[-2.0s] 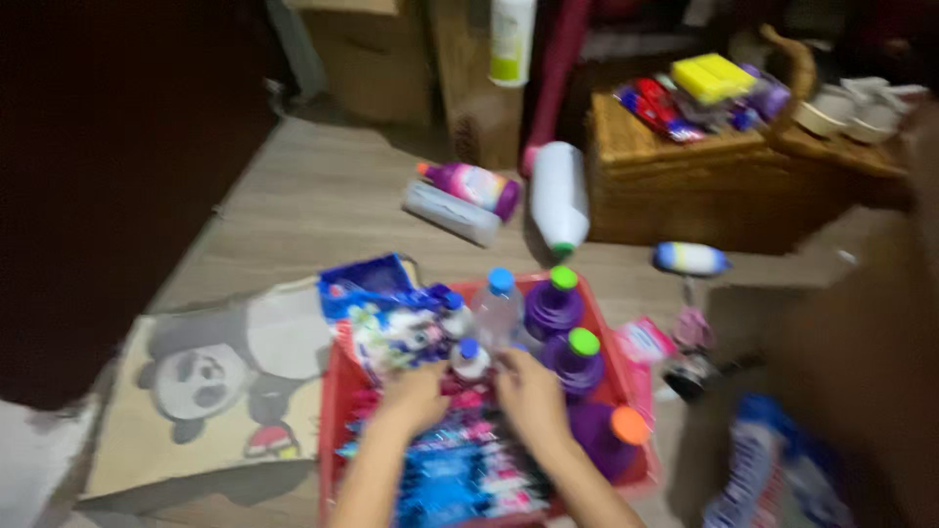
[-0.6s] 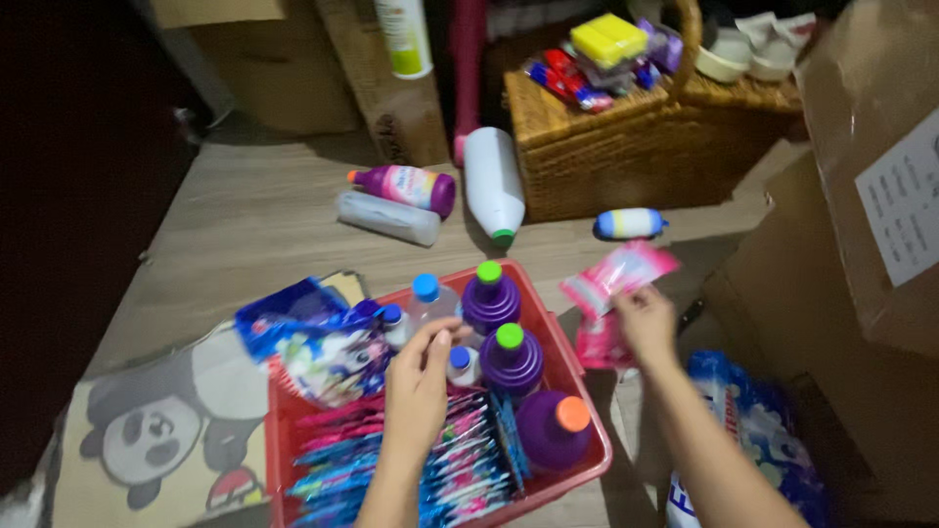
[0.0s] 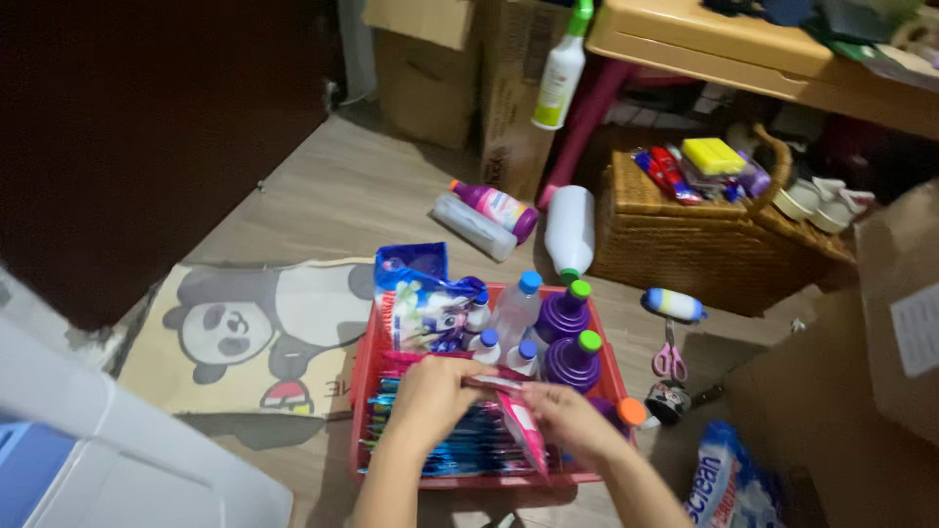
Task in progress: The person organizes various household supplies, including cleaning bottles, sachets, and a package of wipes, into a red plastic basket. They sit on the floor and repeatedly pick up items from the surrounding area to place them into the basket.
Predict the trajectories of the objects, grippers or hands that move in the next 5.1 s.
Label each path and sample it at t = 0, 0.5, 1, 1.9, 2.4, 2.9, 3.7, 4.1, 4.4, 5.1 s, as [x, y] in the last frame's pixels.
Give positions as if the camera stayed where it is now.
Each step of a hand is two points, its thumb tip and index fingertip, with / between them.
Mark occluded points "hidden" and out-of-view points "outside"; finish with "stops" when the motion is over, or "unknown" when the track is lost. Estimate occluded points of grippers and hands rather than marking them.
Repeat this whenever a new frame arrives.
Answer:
pink sachet: [500, 381] [538, 381] [524, 338] hidden hidden hidden hidden hidden hidden hidden
pink sachet: [524, 431] [454, 413] [436, 386] [436, 386] [436, 386] [436, 386] [478, 362] [538, 323] [508, 378] hidden
left hand: [489, 395]/[496, 376] [471, 369]/[451, 359] [516, 403]/[506, 392] [485, 386]/[489, 360] [483, 402]/[484, 393] [493, 395]/[503, 386] [466, 352]/[453, 327] [521, 400]/[513, 398] stops
right hand: [526, 393]/[509, 396] [547, 398]/[541, 386] [546, 350]/[539, 326] [497, 378]/[496, 377] [479, 405]/[476, 402] [510, 372]/[518, 377] [502, 417]/[494, 347] [554, 351]/[543, 338] [535, 395]/[522, 382] [511, 387]/[526, 389]

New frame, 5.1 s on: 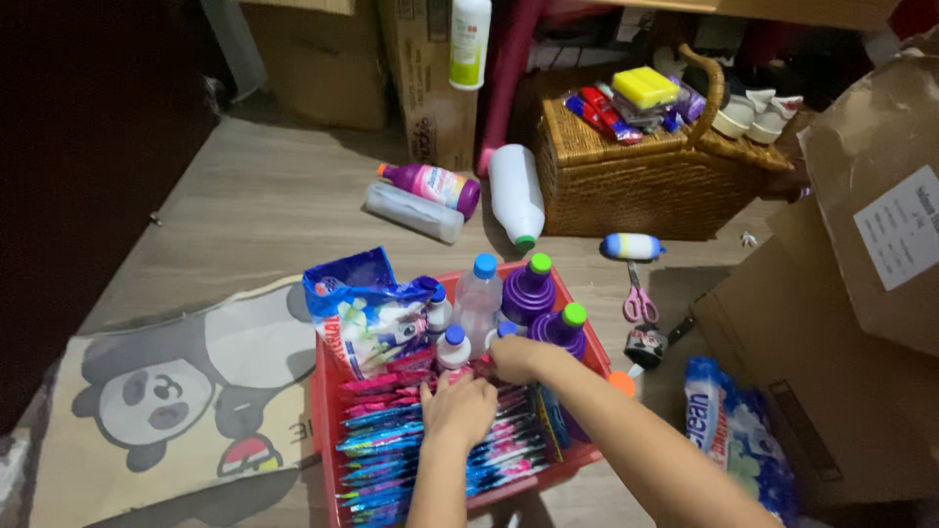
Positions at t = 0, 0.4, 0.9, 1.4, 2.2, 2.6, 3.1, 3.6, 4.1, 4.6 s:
blue floral Fasclean detergent bag: [734, 437] [734, 437] [734, 437] [734, 437] [734, 437] [715, 453] [711, 428] [676, 500] [668, 473] [720, 482]
left hand: [484, 386]/[481, 386] [489, 396]/[485, 394] [455, 359]/[461, 359] [434, 402]/[433, 380] [541, 401]/[542, 376] [675, 476]/[645, 442] [703, 470]/[702, 450] outside/[636, 513] [587, 488]/[584, 478] [574, 468]/[555, 451]
right hand: [482, 369]/[498, 365] [466, 384]/[476, 390] [452, 355]/[454, 373] [436, 356]/[432, 350] [641, 405]/[624, 381] [724, 410]/[717, 403] [742, 395]/[736, 382] [714, 456]/[715, 423] [748, 476]/[723, 412] [813, 475]/[801, 411]

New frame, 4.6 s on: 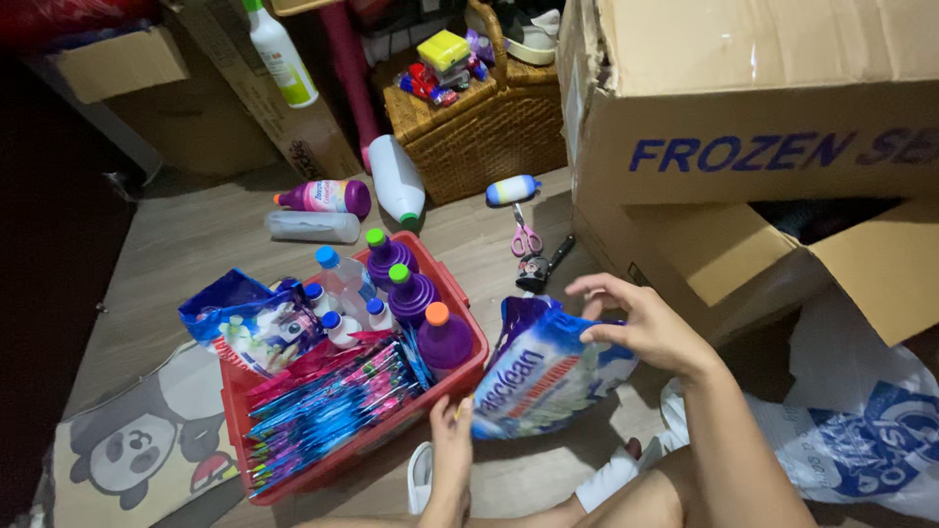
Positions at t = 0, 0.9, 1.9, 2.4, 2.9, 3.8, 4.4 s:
blue floral Fasclean detergent bag: [550, 374] [523, 402] [539, 394] [560, 394] [562, 342] [568, 373] [537, 370]
left hand: [463, 403]/[452, 395] [454, 420]/[464, 431] [521, 399]/[526, 391] [541, 419]/[535, 393] [523, 363]/[528, 352] [503, 333]/[527, 335] [474, 347]/[499, 349]
right hand: [583, 342]/[568, 295] [605, 359]/[579, 331] [602, 354]/[600, 305] [618, 371]/[607, 365] [626, 337]/[604, 326] [628, 338]/[623, 339] [615, 308]/[613, 309]

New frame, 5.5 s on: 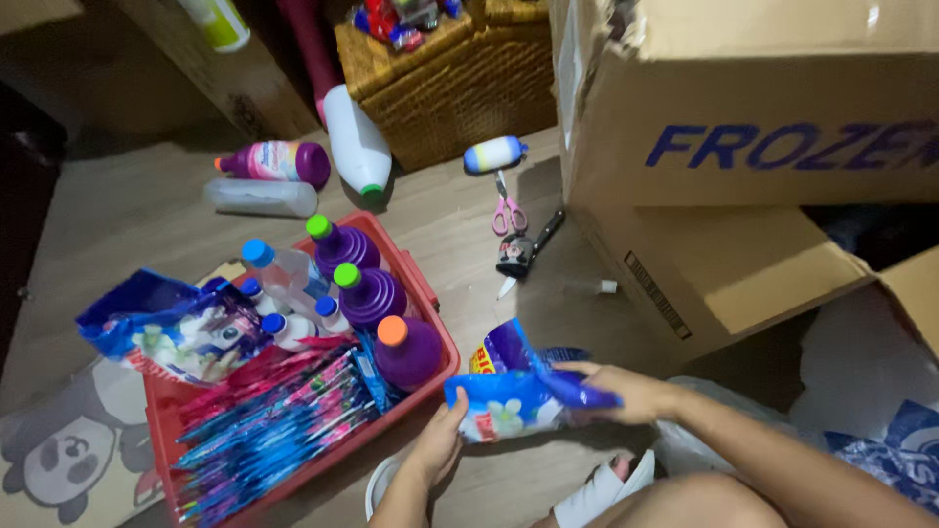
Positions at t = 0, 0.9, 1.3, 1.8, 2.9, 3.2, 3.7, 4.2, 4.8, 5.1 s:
blue floral Fasclean detergent bag: [525, 393] [553, 416] [562, 409] [579, 387] [506, 463] [374, 461] [126, 336] [212, 349] [220, 367] [214, 369]
left hand: [460, 390]/[487, 394] [495, 386]/[485, 387] [532, 392]/[520, 388] [541, 377]/[542, 365] [458, 467]/[493, 470] [288, 488]/[365, 462] [100, 386]/[109, 360] [201, 407]/[167, 386] [201, 396]/[160, 384] [197, 393]/[146, 363]
right hand: [582, 433]/[574, 423] [587, 365]/[583, 387] [590, 371]/[581, 382] [613, 343]/[608, 356] [606, 437]/[541, 365] [438, 476]/[458, 368] [212, 349]/[249, 256] [250, 366]/[273, 293] [251, 365]/[266, 306] [254, 366]/[271, 311]

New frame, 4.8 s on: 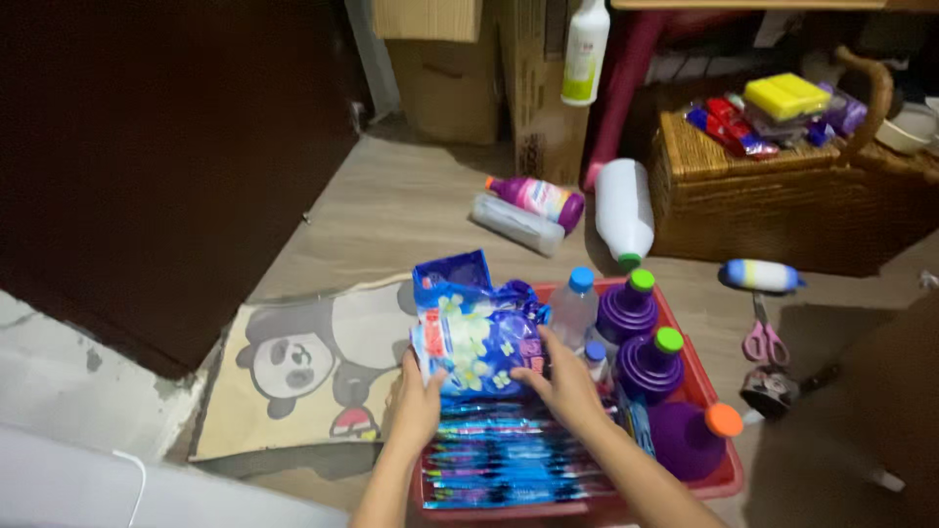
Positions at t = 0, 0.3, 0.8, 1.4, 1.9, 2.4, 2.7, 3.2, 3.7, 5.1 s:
opened blue floral detergent bag: [455, 279] [455, 279] [455, 279] [455, 279] [484, 280] [463, 292] [472, 286] [464, 290] [470, 297] [437, 279]
small black printed cup: [769, 390] [769, 390] [769, 390] [769, 390] [769, 390] [769, 390] [769, 390] [769, 390] [769, 390] [749, 403]
left hand: [440, 364]/[410, 336] [443, 361]/[414, 314] [504, 370]/[490, 318] [510, 390]/[497, 324] [461, 297]/[459, 277] [458, 299]/[455, 298] [452, 293]/[441, 287] [446, 289]/[440, 285] [446, 296]/[442, 290] [729, 402]/[730, 370]
right hand: [508, 362]/[535, 314] [513, 365]/[542, 321] [549, 348]/[550, 321] [527, 324]/[532, 316] [514, 294]/[511, 280] [456, 267]/[458, 273] [470, 258]/[486, 285] [464, 279]/[469, 286] [472, 271]/[497, 294] [761, 424]/[764, 411]

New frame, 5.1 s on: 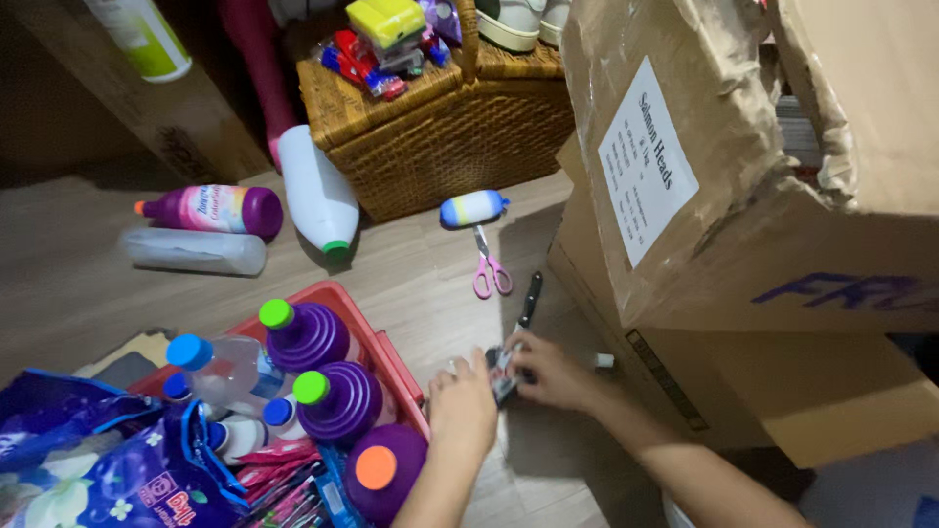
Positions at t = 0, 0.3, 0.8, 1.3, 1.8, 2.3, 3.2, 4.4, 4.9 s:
pink-handled scissors: [489, 270] [489, 270] [495, 295] [395, 326] [367, 339] hidden hidden [382, 374] [382, 374]
black-handled knife: [528, 305] [528, 305] [528, 305] [528, 305] [528, 305] [528, 305] [345, 259] [339, 289] [334, 300]
small black printed cup: [503, 374] [484, 331] [419, 347] stops
left hand: [478, 390]/[473, 354] [480, 391]/[462, 332] [482, 369]/[466, 331] [279, 393]/[256, 352] [329, 434]/[331, 388] [331, 428]/[323, 382] [302, 418]/[336, 371] [321, 285]/[316, 259] [438, 269]/[437, 250]
right hand: [520, 387]/[517, 374] [491, 341]/[494, 328] [493, 331]/[493, 320] [425, 288]/[417, 287] [379, 324]/[386, 326] [481, 301]/[492, 298] [361, 265]/[353, 247] [353, 293]/[328, 269] [457, 249]/[457, 214]

